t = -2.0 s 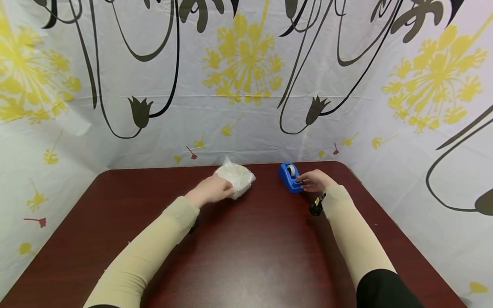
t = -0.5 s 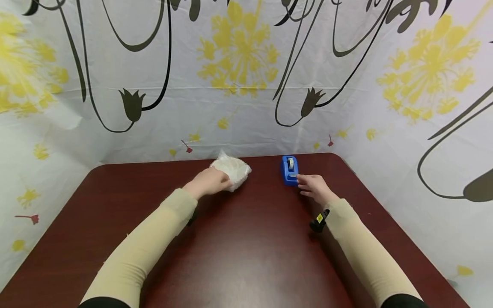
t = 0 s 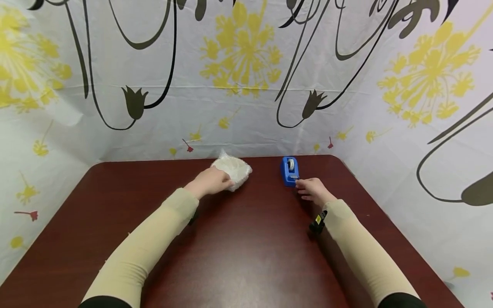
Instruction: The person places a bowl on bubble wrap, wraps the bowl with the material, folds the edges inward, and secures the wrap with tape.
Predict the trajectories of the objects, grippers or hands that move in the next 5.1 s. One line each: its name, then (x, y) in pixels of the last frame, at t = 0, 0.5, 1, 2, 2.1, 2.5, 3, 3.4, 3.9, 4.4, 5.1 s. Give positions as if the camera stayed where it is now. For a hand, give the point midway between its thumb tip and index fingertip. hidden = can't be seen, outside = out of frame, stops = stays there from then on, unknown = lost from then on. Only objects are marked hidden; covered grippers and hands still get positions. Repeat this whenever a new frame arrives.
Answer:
piece of clear tape: (295, 180) (294, 181) (297, 186) (240, 155) (234, 157) (232, 171) (232, 172) (233, 171) hidden hidden hidden
right hand: (300, 182) (300, 183) (301, 193) (250, 156) (241, 158) (238, 171) (241, 172) (240, 173) (242, 173) (241, 172) (249, 175)

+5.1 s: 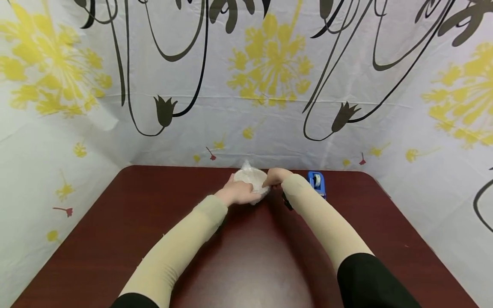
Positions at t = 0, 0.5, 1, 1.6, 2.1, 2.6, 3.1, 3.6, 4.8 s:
left hand: (262, 193) (264, 192) (262, 186) (234, 164) unknown
right hand: (271, 187) (272, 173) (280, 174) (284, 169) (312, 175) (321, 175) (320, 175) (329, 183) (328, 186)

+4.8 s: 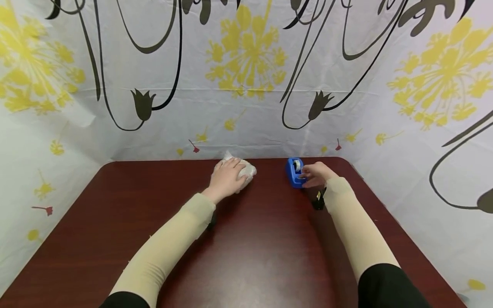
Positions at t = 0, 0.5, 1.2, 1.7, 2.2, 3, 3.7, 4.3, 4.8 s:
piece of clear tape: hidden hidden (301, 182) (297, 173) (247, 167) (235, 167) (235, 169) (236, 177) (236, 178)
left hand: (252, 171) (266, 175) (247, 176) (239, 164) (250, 165) (235, 167) (232, 171) (234, 178) (235, 178)
right hand: (306, 172) (310, 175) (307, 184) (304, 176) (255, 170) (243, 169) (246, 171) (247, 178) (246, 177)

